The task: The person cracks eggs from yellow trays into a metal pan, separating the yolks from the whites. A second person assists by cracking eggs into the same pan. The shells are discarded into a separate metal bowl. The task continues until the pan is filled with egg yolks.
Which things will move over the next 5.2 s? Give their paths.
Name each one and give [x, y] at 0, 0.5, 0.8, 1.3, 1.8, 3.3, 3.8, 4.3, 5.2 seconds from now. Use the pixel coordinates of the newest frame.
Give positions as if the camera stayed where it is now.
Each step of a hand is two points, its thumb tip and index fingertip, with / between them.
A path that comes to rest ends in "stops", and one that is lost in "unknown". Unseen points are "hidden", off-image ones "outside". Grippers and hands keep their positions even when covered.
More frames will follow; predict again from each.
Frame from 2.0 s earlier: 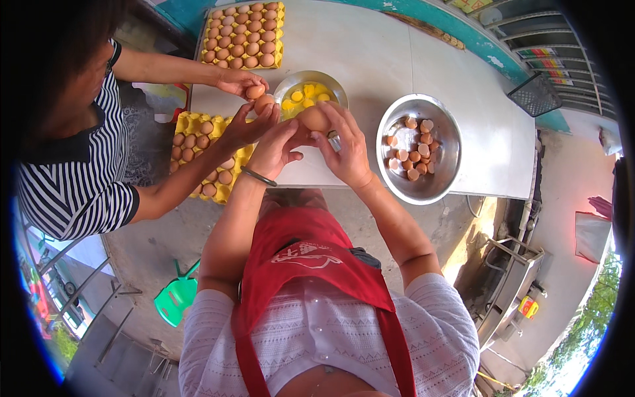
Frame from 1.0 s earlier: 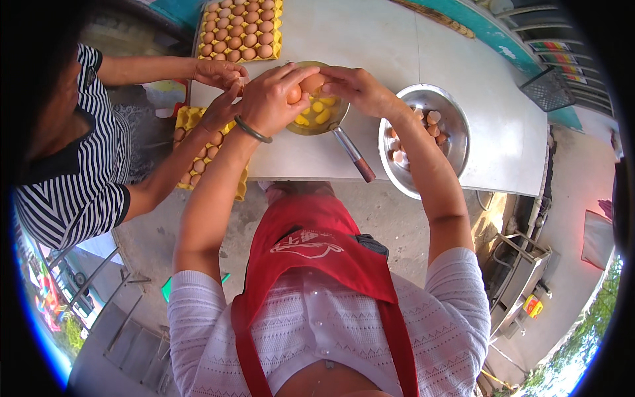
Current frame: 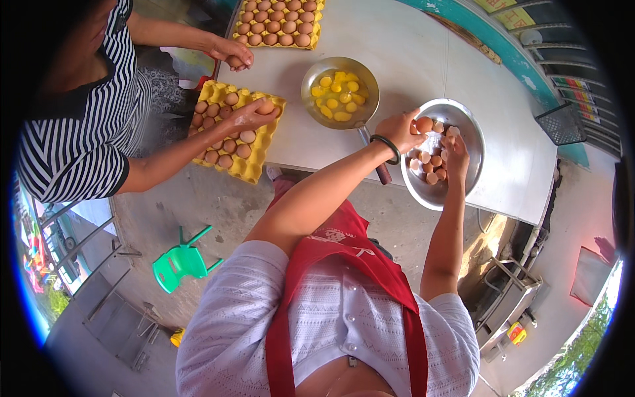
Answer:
dark brown egg: [269, 167] [251, 194] [226, 208] [249, 170] [336, 116] [401, 115] [300, 166] [229, 209] [344, 107]
brown egg: [243, 151] [257, 149] [267, 148] [284, 146] [368, 101] [414, 109] hidden hidden hidden
pale beige egg: [248, 136] [248, 136] [248, 136] [248, 136] [248, 136] [248, 136] [248, 136] [276, 125] [371, 97]
left hand: [426, 138]/[417, 114] [249, 183]/[252, 186] [231, 211]/[227, 202] [255, 177]/[246, 160] [336, 100]/[349, 103] [416, 124]/[415, 105] [331, 153]/[322, 155] [237, 211]/[229, 200] [338, 98]/[350, 102]
right hand: [446, 140]/[454, 133] [257, 156]/[248, 143] [235, 151]/[232, 139] [286, 151]/[289, 137] [356, 113]/[371, 87] [406, 125]/[410, 108] [350, 143]/[353, 129] [248, 135]/[248, 129] [371, 106]/[378, 84]

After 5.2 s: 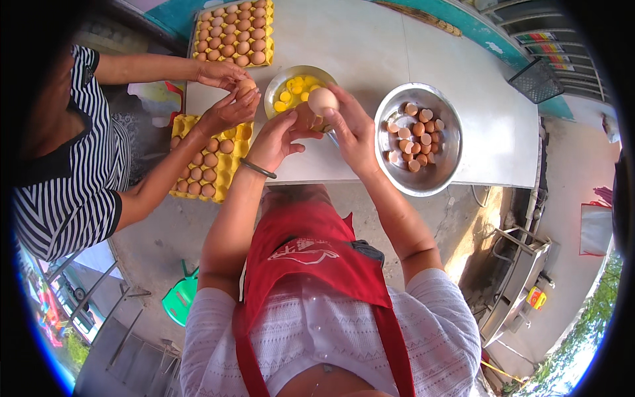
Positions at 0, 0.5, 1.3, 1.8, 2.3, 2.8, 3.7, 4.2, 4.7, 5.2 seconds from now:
dark brown egg: [303, 117] [302, 108] [352, 114] [376, 119] [244, 211] [211, 249] [276, 123] [296, 102] [258, 170] [235, 220]
pale beige egg: [322, 101] [322, 100] [324, 90] [388, 110] hidden hidden hidden hidden hidden hidden
light brown egg: [208, 191] [208, 191] [208, 191] [208, 191] [208, 191] [229, 169] [305, 103] [312, 92] [320, 97] hidden
left hand: [294, 109]/[308, 110] [313, 110]/[325, 84] [308, 105]/[329, 86] [384, 123]/[390, 98] [255, 204]/[251, 203] [219, 251]/[208, 243] [280, 118]/[287, 112] [303, 101]/[311, 81] [322, 104]/[320, 86] [335, 150]/[321, 148]
right hand: [324, 110]/[328, 87] [326, 95]/[318, 88] [338, 95]/[324, 78] [394, 115]/[392, 102] [269, 167]/[265, 156] [211, 186]/[211, 180] [308, 111]/[306, 91] [324, 100]/[312, 79] [337, 105]/[338, 88] [363, 132]/[369, 120]

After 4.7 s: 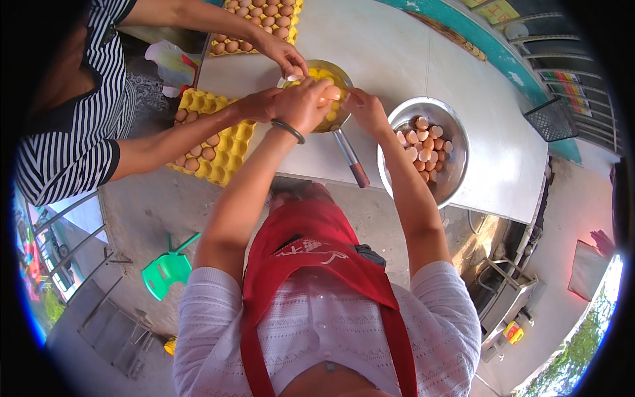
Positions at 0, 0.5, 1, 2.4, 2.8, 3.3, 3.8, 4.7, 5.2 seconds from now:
dark brown egg: [255, 157] [224, 204] [207, 235] [309, 121] [313, 100] [310, 103] [275, 150] [239, 205] [205, 229]
brown egg: [208, 153] [208, 153] hidden [322, 110] [338, 92] [330, 91] [336, 81] hidden hidden
left hand: [331, 101]/[331, 82] [336, 149]/[322, 146] [215, 235]/[204, 227] [296, 111]/[312, 114] [332, 105]/[332, 76] [321, 105]/[332, 80] [314, 101]/[332, 78] [251, 203]/[239, 198] [214, 229]/[204, 220]
right hand: [346, 104]/[350, 87] [368, 136]/[376, 125] [209, 153]/[211, 147] [320, 119]/[330, 93] [346, 87]/[333, 86] [339, 94]/[332, 82] [346, 91]/[335, 71] [249, 157]/[249, 141] [221, 147]/[228, 135]

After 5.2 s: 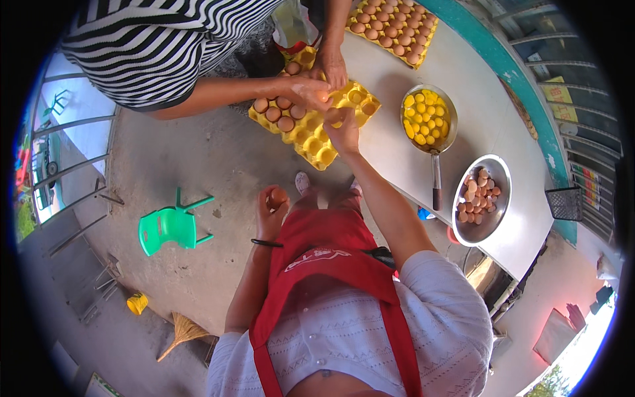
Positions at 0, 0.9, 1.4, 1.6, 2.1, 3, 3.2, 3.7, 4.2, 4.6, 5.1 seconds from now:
dark brown egg: [276, 198] [442, 118] [454, 124] [455, 123] [456, 135] [265, 208] [254, 212] [332, 166] [444, 144] [464, 129] [460, 131]
brown egg: [335, 119] [482, 128] [473, 127] [474, 126] [469, 135] hidden hidden hidden hidden hidden hidden
brown egg: hidden hidden hidden hidden hidden hidden hidden [373, 155] [474, 144] [476, 130] [468, 128]
left hand: [288, 201]/[278, 187] [458, 126]/[453, 114] [457, 128]/[476, 117] [455, 123]/[476, 116] [462, 142]/[469, 127] [277, 211]/[266, 198] [265, 216]/[252, 204] [332, 170]/[331, 159] [444, 133]/[448, 138] [471, 138]/[483, 119] [462, 134]/[479, 125]
right hand: [328, 121]/[337, 112] [480, 130]/[472, 116] [466, 133]/[462, 115] [468, 133]/[470, 114] [467, 143]/[470, 128] [283, 131]/[283, 128] [274, 125]/[274, 123] [374, 158]/[378, 137] [469, 152]/[484, 136] [482, 134]/[471, 122] [470, 138]/[472, 117]

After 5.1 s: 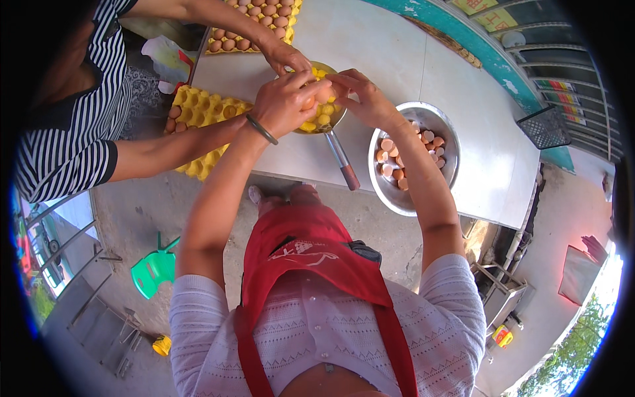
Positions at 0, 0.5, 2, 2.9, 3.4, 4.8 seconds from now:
dark brown egg: [307, 102] [356, 126] [186, 223] [289, 108] [308, 107] [310, 105]
brown egg: [322, 92] [367, 122] hidden hidden hidden hidden
left hand: [314, 103]/[327, 83] [370, 131]/[367, 113] [194, 224]/[184, 215] [310, 106]/[307, 93] [318, 107]/[330, 84] [323, 104]/[328, 82]
right hand: [338, 100]/[329, 78] [369, 135]/[369, 108] [192, 145]/[195, 134] [331, 91]/[325, 84] [329, 95]/[323, 88] [347, 105]/[342, 86]

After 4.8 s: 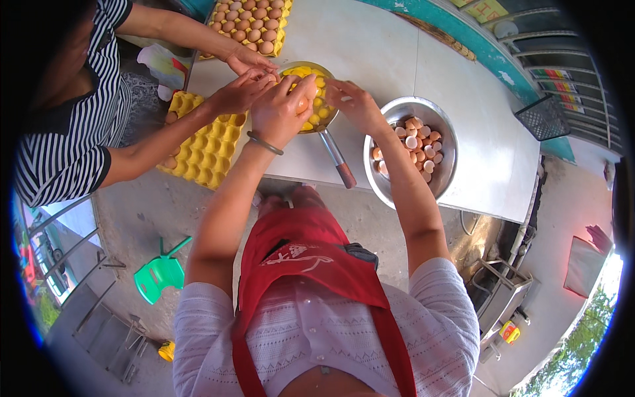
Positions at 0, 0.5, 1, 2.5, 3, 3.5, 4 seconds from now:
dark brown egg: [300, 104] [227, 192] [197, 239] [281, 140] [266, 164] [256, 176] [254, 174]
brown egg: hidden hidden hidden [314, 125] [283, 153] [273, 165] [271, 163]
left hand: [313, 103]/[316, 80] [347, 151]/[335, 145] [205, 238]/[195, 232] [304, 140]/[296, 119] [281, 161]/[280, 143] [270, 174]/[268, 157] [267, 169]/[266, 154]
right hand: [338, 103]/[331, 84] [393, 139]/[394, 131] [178, 166]/[178, 159] [320, 121]/[315, 117] [318, 69]/[319, 66] [299, 73]/[300, 69] [293, 76]/[293, 73]

